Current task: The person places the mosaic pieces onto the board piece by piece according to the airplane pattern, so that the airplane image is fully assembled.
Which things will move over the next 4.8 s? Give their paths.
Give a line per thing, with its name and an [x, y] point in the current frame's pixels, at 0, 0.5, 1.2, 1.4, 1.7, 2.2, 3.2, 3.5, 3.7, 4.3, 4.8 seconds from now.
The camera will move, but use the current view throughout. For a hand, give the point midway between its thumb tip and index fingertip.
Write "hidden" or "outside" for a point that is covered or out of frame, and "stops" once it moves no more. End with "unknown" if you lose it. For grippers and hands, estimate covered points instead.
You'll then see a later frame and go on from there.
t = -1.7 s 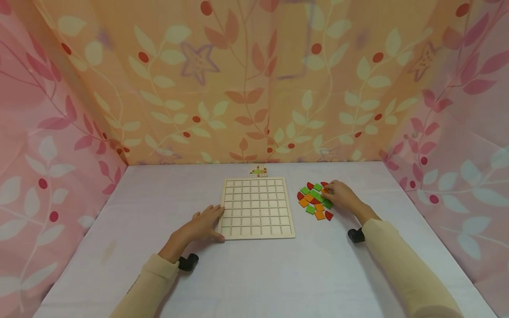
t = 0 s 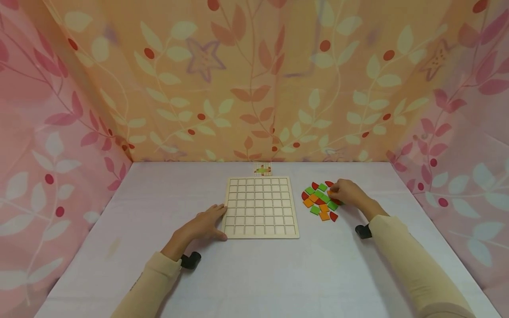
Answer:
orange square tile: hidden hidden [308, 194] [302, 196] [291, 201] [286, 202] stops
right hand: [330, 196] [330, 196] [307, 197] [300, 198] [289, 202] [284, 205] [297, 196] [309, 192] [314, 191] [327, 185] [328, 185]

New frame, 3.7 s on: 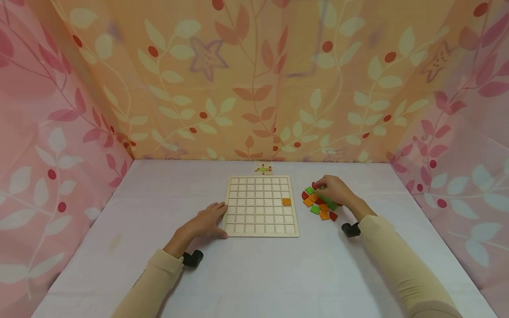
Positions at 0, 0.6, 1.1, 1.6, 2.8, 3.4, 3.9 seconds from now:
right hand: [314, 191] [327, 185] [328, 185] [328, 185] [326, 187] [321, 187] [316, 187]

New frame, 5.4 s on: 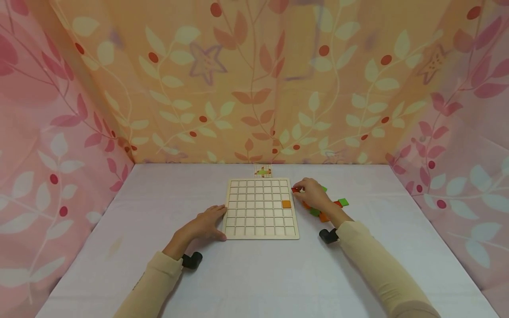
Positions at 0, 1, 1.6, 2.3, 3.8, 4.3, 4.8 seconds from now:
red quarter-circle tile: [296, 189] [286, 194] stops
right hand: [293, 192] [282, 196] [282, 197] [284, 192] [312, 187] stops

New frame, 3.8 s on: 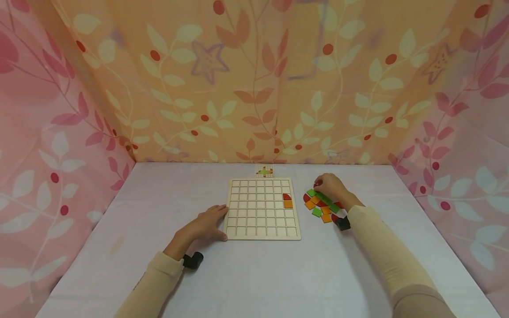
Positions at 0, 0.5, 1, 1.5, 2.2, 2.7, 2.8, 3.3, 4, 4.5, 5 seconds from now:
red quarter-circle tile: [317, 186] [316, 187] [317, 186] [312, 184] [308, 185] [304, 186] [303, 186] [300, 188] [294, 194] [289, 204] [288, 211]
right hand: [314, 188] [315, 188] [315, 188] [311, 186] [307, 188] [303, 189] [302, 190] [298, 191] [292, 197] [288, 207] [288, 214]

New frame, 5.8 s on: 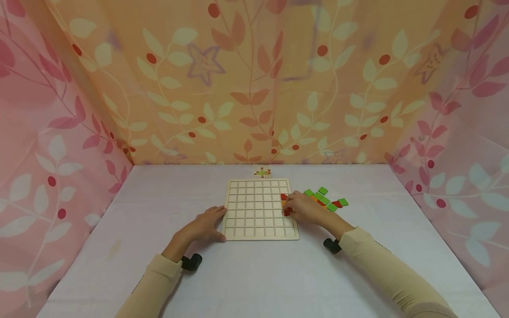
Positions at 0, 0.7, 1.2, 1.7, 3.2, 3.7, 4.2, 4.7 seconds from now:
right hand: [286, 214] [283, 216] [285, 209] [292, 202] [320, 213] [320, 220] [322, 222] [327, 223]

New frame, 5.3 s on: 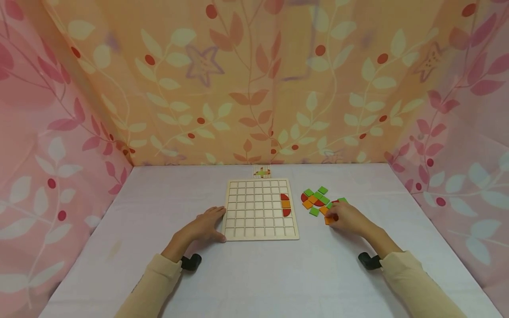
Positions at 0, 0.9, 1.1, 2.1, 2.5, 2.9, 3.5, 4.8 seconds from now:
orange square tile: [328, 221] [319, 209] [314, 208] [289, 202] [280, 203] stops
right hand: [327, 223] [318, 213] [314, 209] [286, 204] [278, 205] [275, 206] [276, 204] [317, 206]

